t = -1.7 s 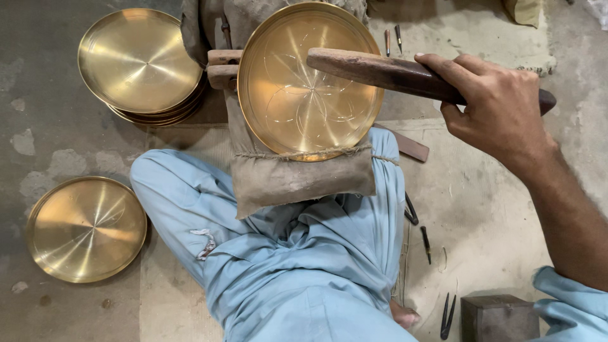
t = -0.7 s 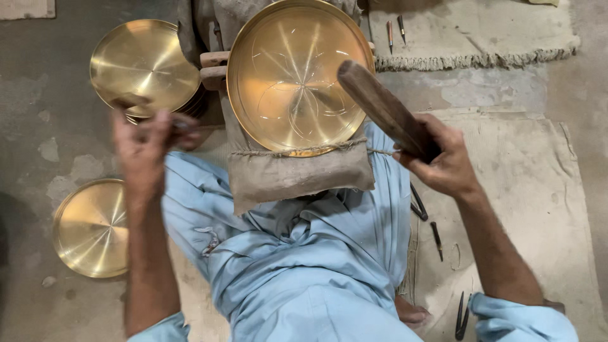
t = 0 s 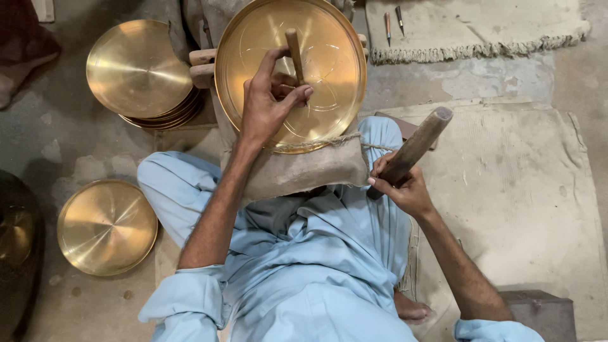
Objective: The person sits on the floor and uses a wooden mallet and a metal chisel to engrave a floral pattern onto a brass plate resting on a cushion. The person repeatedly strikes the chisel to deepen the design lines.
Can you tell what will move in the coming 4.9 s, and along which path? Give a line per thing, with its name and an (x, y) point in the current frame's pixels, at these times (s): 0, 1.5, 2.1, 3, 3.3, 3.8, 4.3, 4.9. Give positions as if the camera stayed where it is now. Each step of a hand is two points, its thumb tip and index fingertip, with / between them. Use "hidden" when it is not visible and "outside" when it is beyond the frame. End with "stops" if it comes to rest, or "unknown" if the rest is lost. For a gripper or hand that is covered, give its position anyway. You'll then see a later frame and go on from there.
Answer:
long wooden mallet: (410, 152) (418, 35) (411, 43) (429, 33) (445, 34) (407, 49) (397, 52) (419, 29)
wooden-handled engraving chisel: (297, 65) (313, 71) (317, 68) (323, 73) (325, 73) (322, 73) (326, 73) (325, 80)
left hand: (314, 82)/(297, 38) (318, 91)/(313, 54) (320, 94)/(317, 54) (321, 96)/(321, 58) (322, 93)/(324, 54) (322, 96)/(323, 60) (322, 96)/(326, 60) (323, 96)/(329, 56)
right hand: (363, 176)/(373, 165) (430, 69)/(422, 1) (430, 64)/(406, 20) (434, 70)/(429, 16) (440, 59)/(447, 3) (439, 78)/(420, 31) (432, 84)/(408, 32) (426, 75)/(435, 16)

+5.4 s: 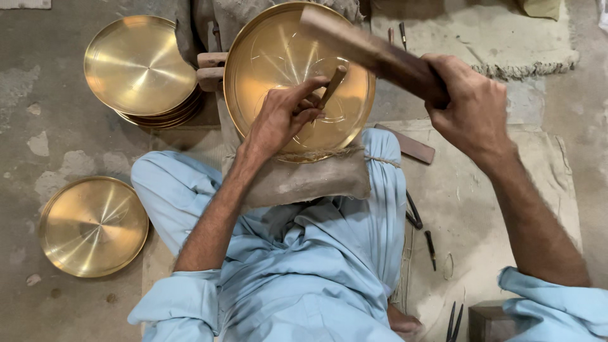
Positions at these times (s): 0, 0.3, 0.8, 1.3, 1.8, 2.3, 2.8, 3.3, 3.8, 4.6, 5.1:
long wooden mallet: (391, 65) (404, 50) (392, 64) (427, 50) (409, 58) (425, 56) (389, 89) (399, 83) (417, 63) (419, 70) (436, 66)
wooden-handled engraving chisel: (330, 92) (332, 92) (331, 98) (329, 95) (333, 96) (334, 101) (334, 102) (333, 97) (335, 99) (336, 103) (337, 105)
left hand: (325, 108)/(336, 70) (326, 108)/(338, 71) (326, 114)/(340, 79) (324, 112)/(334, 68) (326, 113)/(338, 78) (327, 117)/(339, 81) (328, 119)/(342, 83) (328, 117)/(338, 77) (327, 115)/(342, 78) (330, 121)/(346, 81) (329, 122)/(350, 83)
right hand: (431, 94)/(427, 59) (428, 92)/(433, 65) (431, 102)/(429, 76) (420, 96)/(444, 56) (424, 110)/(428, 49) (417, 110)/(430, 59) (427, 121)/(418, 78) (432, 122)/(424, 72) (428, 114)/(436, 61) (427, 122)/(435, 66) (424, 116)/(433, 81)

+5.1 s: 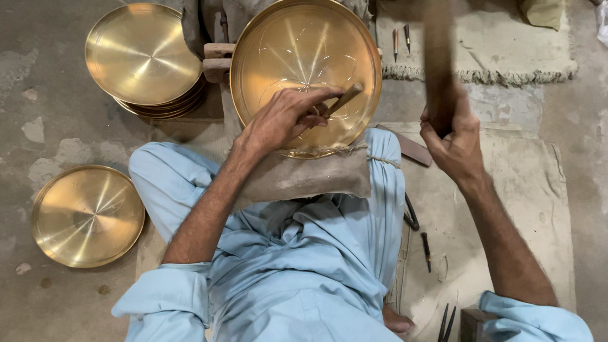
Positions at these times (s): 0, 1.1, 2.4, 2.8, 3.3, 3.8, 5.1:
long wooden mallet: (439, 68) (400, 107) (398, 120) (410, 108) (403, 74) (395, 48) (367, 26)
wooden-handled engraving chisel: (340, 104) (340, 107) (341, 117) (285, 87) (289, 100) (291, 95) (293, 101)
left hand: (331, 120)/(353, 82) (322, 123)/(355, 87) (319, 133)/(353, 102) (302, 104)/(290, 65) (303, 112)/(283, 79) (305, 109)/(286, 77) (308, 113)/(288, 86)
right hand: (425, 118)/(435, 84) (425, 132)/(418, 91) (416, 143)/(413, 102) (415, 141)/(424, 95) (425, 95)/(414, 52) (418, 63)/(390, 19) (406, 56)/outside

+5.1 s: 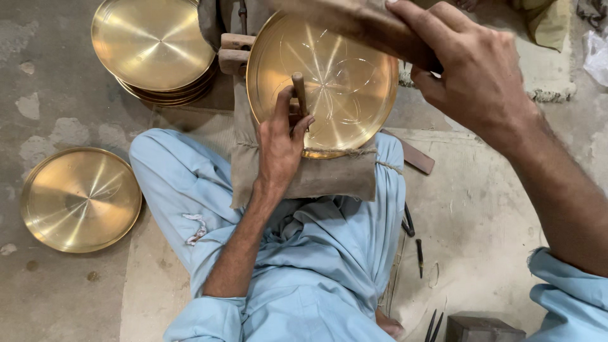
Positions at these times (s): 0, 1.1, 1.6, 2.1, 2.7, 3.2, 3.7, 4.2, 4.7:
long wooden mallet: (385, 30) (397, 54) (418, 50) (418, 71) (384, 124) (358, 140) (423, 156) (429, 151) (427, 95)
wooden-handled engraving chisel: (302, 99) (297, 101) (225, 103) (232, 113) (235, 128) (243, 147) (199, 117) (258, 101) (282, 94)
thin twisted rope: (321, 150) (321, 150) (321, 150) (321, 150) (313, 150) (309, 157) (311, 158) (316, 158) (323, 157)
left hand: (316, 112)/(298, 83) (311, 114)/(290, 85) (254, 105)/(225, 91) (251, 107)/(241, 116) (252, 126)/(245, 119) (257, 151)/(255, 137) (202, 112)/(205, 105) (275, 116)/(240, 79) (293, 112)/(279, 78)
right hand: (420, 65)/(398, 2) (414, 77)/(384, 25) (425, 80)/(428, 51) (380, 81)/(396, 70) (356, 147)/(362, 128) (355, 164)/(366, 146) (379, 168)/(393, 160) (375, 173)/(383, 169) (407, 140)/(418, 114)

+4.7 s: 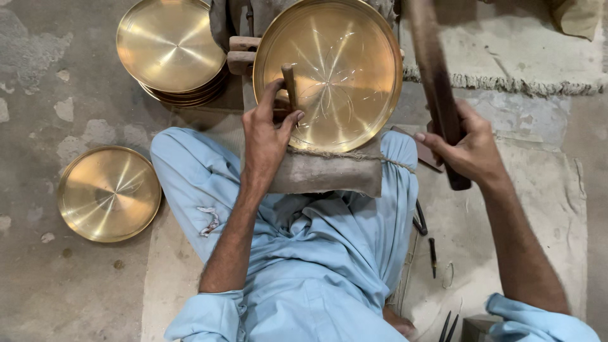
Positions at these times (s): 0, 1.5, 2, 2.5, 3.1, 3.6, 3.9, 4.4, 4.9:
long wooden mallet: (439, 90) (399, 44) (397, 40) (397, 43) (388, 38) (390, 42) (390, 44) (381, 52) (377, 56)
wooden-handled engraving chisel: (292, 93) (288, 97) (288, 99) (288, 101) (288, 103) (288, 107) (288, 110) (286, 113) (285, 118)
left hand: (303, 111)/(288, 77) (300, 110)/(283, 82) (304, 107)/(275, 76) (303, 113)/(276, 85) (306, 116)/(281, 93) (307, 119)/(280, 95) (308, 121)/(280, 96) (307, 127)/(279, 104) (312, 128)/(279, 101)
right hand: (419, 137)/(431, 110) (398, 58)/(365, 22) (386, 55)/(355, 25) (382, 58)/(353, 29) (373, 34)/(338, 16) (377, 42)/(342, 26) (382, 45)/(342, 27) (376, 47)/(337, 36) (371, 56)/(334, 40)

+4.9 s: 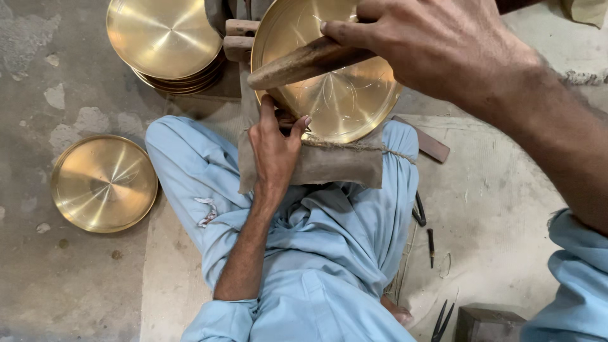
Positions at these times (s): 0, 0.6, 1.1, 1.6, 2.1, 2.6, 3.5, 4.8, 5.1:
long wooden mallet: (380, 42) (370, 44) (371, 50) (352, 39) (394, 39) (404, 70) (356, 32) (354, 34) (358, 47)
wooden-handled engraving chisel: (284, 106) (284, 111) (284, 113) (287, 116) (247, 98) (290, 111) stops
left hand: (311, 117)/(278, 89) (309, 121)/(277, 97) (310, 122)/(277, 101) (313, 126)/(278, 105) (279, 101)/(254, 78) (308, 122)/(281, 95) (310, 123)/(282, 100) (312, 125)/(282, 102) (314, 126)/(290, 110)
right hand: (374, 42)/(335, 24) (368, 42)/(325, 26) (370, 57)/(325, 39) (349, 36)/(308, 7) (418, 83)/(411, 18) (419, 91)/(414, 45) (363, 48)/(328, 11) (352, 38)/(317, 14) (348, 48)/(318, 30)

